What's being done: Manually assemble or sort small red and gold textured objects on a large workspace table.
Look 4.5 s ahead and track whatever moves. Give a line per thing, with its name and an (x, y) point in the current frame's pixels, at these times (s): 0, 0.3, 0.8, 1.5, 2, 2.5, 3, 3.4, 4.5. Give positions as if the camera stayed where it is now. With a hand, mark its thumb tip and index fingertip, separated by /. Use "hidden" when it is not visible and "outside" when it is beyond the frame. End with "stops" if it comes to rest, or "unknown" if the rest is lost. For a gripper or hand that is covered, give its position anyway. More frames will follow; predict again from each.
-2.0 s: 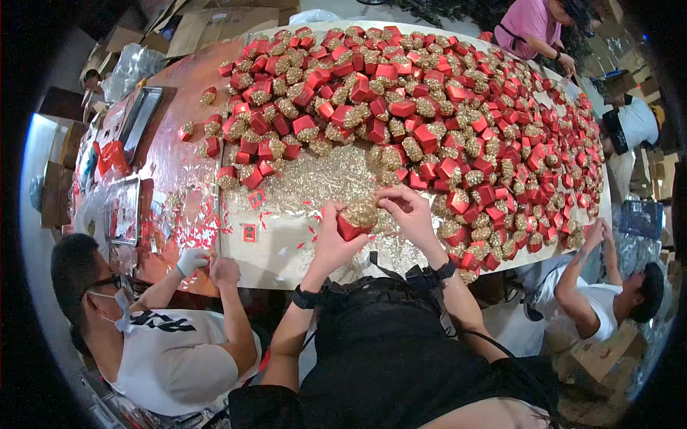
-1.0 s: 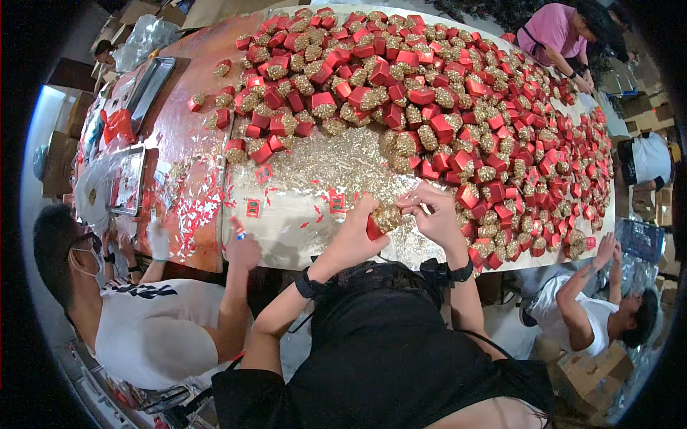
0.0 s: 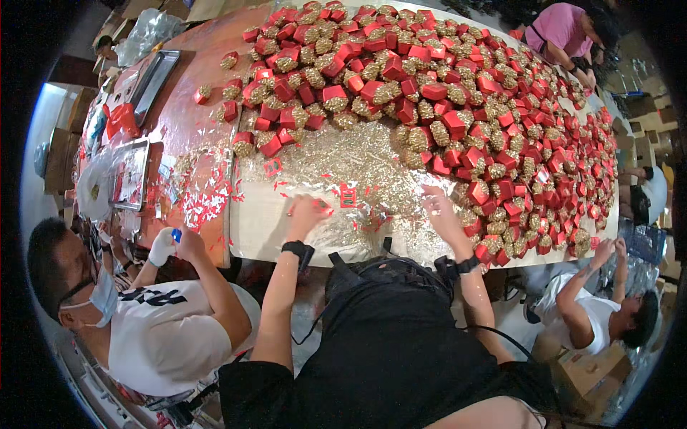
red pot ornament with gold glitter top: hidden hidden (291, 120) (382, 179) (400, 204) (405, 233) (501, 174) hidden hidden
small red paper tag: (319, 206) (380, 204) (423, 203) (429, 171) (438, 181) (438, 210) hidden hidden hidden
small red paper tag: hidden hidden hidden hidden (328, 187) (328, 187) (325, 186) (324, 186) (380, 172)
left hand: (328, 217)/(319, 207) (380, 209)/(376, 199) (295, 134)/(289, 112) (392, 182)/(379, 165) (406, 215)/(401, 187) (402, 247)/(412, 216) (345, 197)/(335, 181) (333, 191)/(314, 181) (393, 181)/(376, 168)
right hand: (423, 202)/(424, 186) (385, 216)/(382, 205) (423, 205)/(414, 203) (418, 175)/(414, 171) (427, 196)/(424, 188) (444, 227)/(442, 226) (511, 193)/(510, 186) (474, 190)/(464, 185) (395, 198)/(391, 199)

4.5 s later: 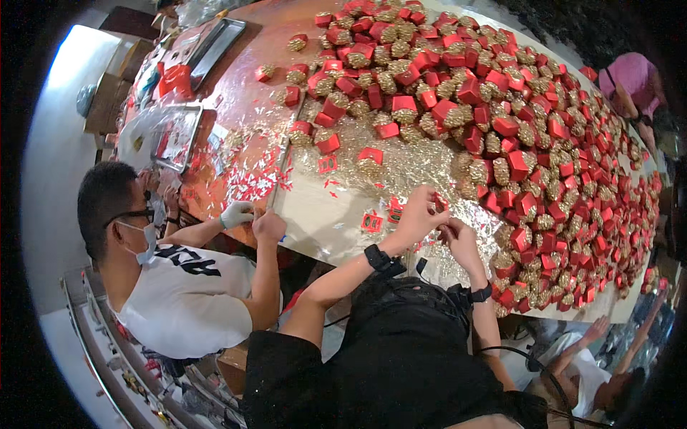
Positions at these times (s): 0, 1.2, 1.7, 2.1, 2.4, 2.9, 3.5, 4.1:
red pot ornament with gold glitter top: (369, 161) (437, 224) (437, 225) (434, 228) (439, 233) (453, 236) hidden hidden
small red paper tag: (439, 205) (476, 232) (474, 238) (476, 245) (482, 242) (488, 240) hidden hidden
small red paper tag: hidden (368, 252) (368, 252) (368, 252) (368, 252) (368, 252) (363, 210) (460, 247)
left hand: (448, 211)/(434, 194) (426, 199)/(440, 203) (426, 206)/(436, 205) (434, 215)/(431, 208) (445, 228)/(434, 215) (458, 236)/(449, 217) (359, 207)/(350, 197) (432, 244)/(442, 240)
right hand: (444, 226)/(440, 225) (474, 225)/(470, 215) (465, 230)/(465, 223) (464, 234)/(465, 227) (475, 236)/(472, 234) (482, 242)/(480, 242) (522, 234)/(517, 225) (452, 224)/(440, 221)

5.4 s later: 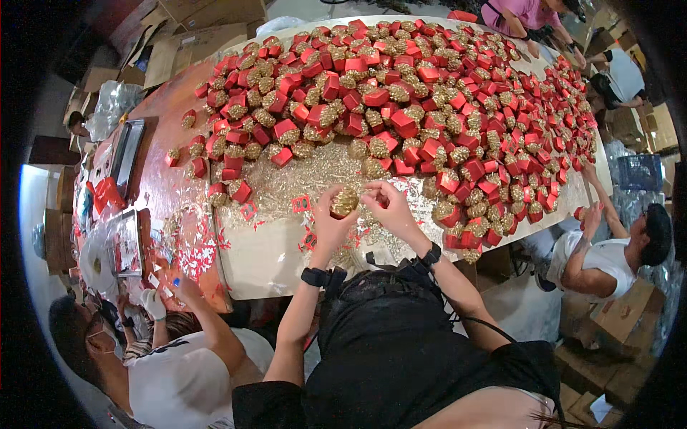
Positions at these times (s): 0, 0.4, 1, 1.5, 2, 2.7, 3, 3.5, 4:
red pot ornament with gold glitter top: (343, 203) (352, 212) (363, 214) (361, 228) (371, 196) hidden hidden hidden hidden
small red paper tag: (381, 198) (388, 200) (392, 202) (386, 217) hidden hidden hidden hidden hidden
small red paper tag: hidden hidden hidden hidden hidden (345, 211) (344, 221) (384, 208) (414, 197)
left hand: (354, 211)/(342, 190) (363, 221)/(355, 193) (369, 223)/(363, 194) (365, 240)/(360, 207) (336, 227)/(319, 190) (344, 216)/(340, 207) (339, 224)/(342, 210) (320, 250)/(303, 227) (380, 163)/(358, 163)
right hand: (366, 199)/(366, 191) (373, 198)/(371, 192) (392, 200)/(378, 194) (388, 213)/(374, 210) (408, 192)/(400, 188) (365, 218)/(368, 189) (353, 233)/(353, 235) (389, 202)/(382, 199) (414, 202)/(412, 196)

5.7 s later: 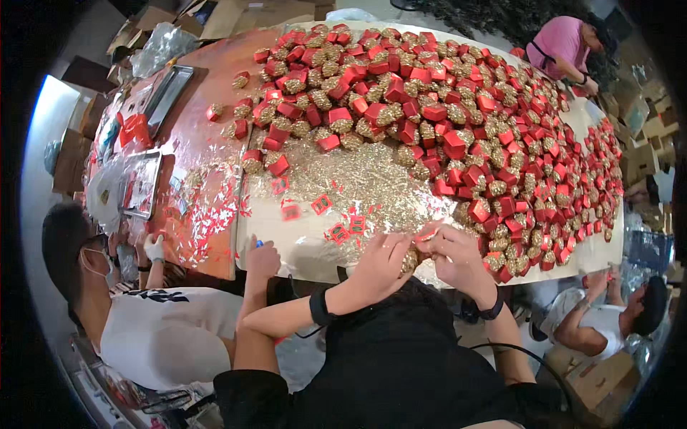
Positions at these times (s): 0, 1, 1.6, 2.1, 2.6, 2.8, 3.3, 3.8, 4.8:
red pot ornament with gold glitter top: hidden (406, 156) (406, 156) (406, 156) (406, 156) (406, 156) (401, 161) (368, 195) (390, 227)
small red paper tag: (321, 204) (321, 204) (337, 187) (404, 195) (430, 202) (431, 170) (416, 196) (435, 191) (421, 199)
left hand: (409, 270)/(411, 237) (324, 196)/(310, 185) (338, 188)/(333, 183) (400, 183)/(399, 180) (428, 188)/(426, 184) (416, 168)/(397, 155) (408, 166)/(394, 162) (352, 198)/(370, 196) (402, 236)/(388, 204)
right hand: (437, 248)/(424, 247) (512, 216)/(510, 219) (615, 377)/(558, 388) (456, 205)/(456, 195) (427, 213)/(422, 223) (449, 212)/(445, 218) (431, 204)/(432, 191) (419, 208)/(418, 204) (408, 212)/(409, 206)

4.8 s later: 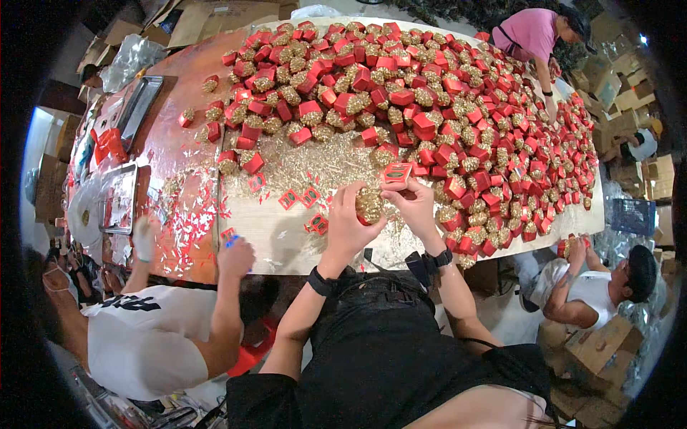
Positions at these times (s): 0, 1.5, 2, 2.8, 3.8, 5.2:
red pot ornament with gold glitter top: (368, 205) (394, 203) hidden hidden hidden hidden
red pot ornament with gold glitter top: (385, 154) (385, 154) (385, 154) (385, 154) (385, 177) (392, 200)
small red paper tag: (396, 176) (423, 183) hidden hidden hidden hidden
small red paper tag: hidden (224, 231) (239, 232) (401, 201) (466, 152) (468, 169)
left hand: (381, 214)/(364, 184) (371, 216)/(348, 175) (245, 235)/(241, 235) (375, 199)/(372, 196) (386, 176)/(385, 169) (411, 215)/(385, 190)
right hand: (385, 190)/(385, 185) (422, 191)/(422, 190) (455, 198)/(450, 196) (384, 227)/(383, 241) (433, 176)/(420, 171) (425, 190)/(422, 187)

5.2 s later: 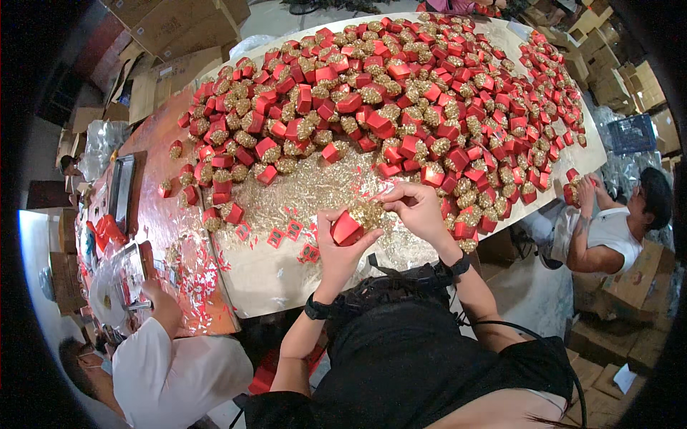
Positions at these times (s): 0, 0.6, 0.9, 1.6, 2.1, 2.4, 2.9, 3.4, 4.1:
red pot ornament with gold glitter top: (334, 151) (334, 151) (334, 151) (334, 151) (334, 151) (335, 160) (340, 211) (351, 229) (365, 240)
small red paper tag: (386, 192) (381, 198) (379, 204) hidden hidden hidden hidden hidden hidden
small red paper tag: hidden hidden (306, 248) (316, 233) (373, 200) (392, 183) (362, 176) (371, 193) (386, 209)
left hand: (379, 232)/(346, 215) (380, 243)/(355, 220) (373, 245)/(355, 217) (320, 244)/(305, 228) (359, 197)/(362, 177) (341, 167)/(329, 160) (336, 222)/(327, 208) (359, 242)/(335, 219) (366, 258)/(356, 224)
right hand: (388, 201)/(383, 198) (393, 217)/(391, 219) (394, 226)/(389, 226) (363, 219)/(357, 195) (372, 205)/(364, 212) (391, 186)/(380, 193) (375, 175)/(363, 173) (369, 201)/(364, 198) (389, 219)/(385, 220)

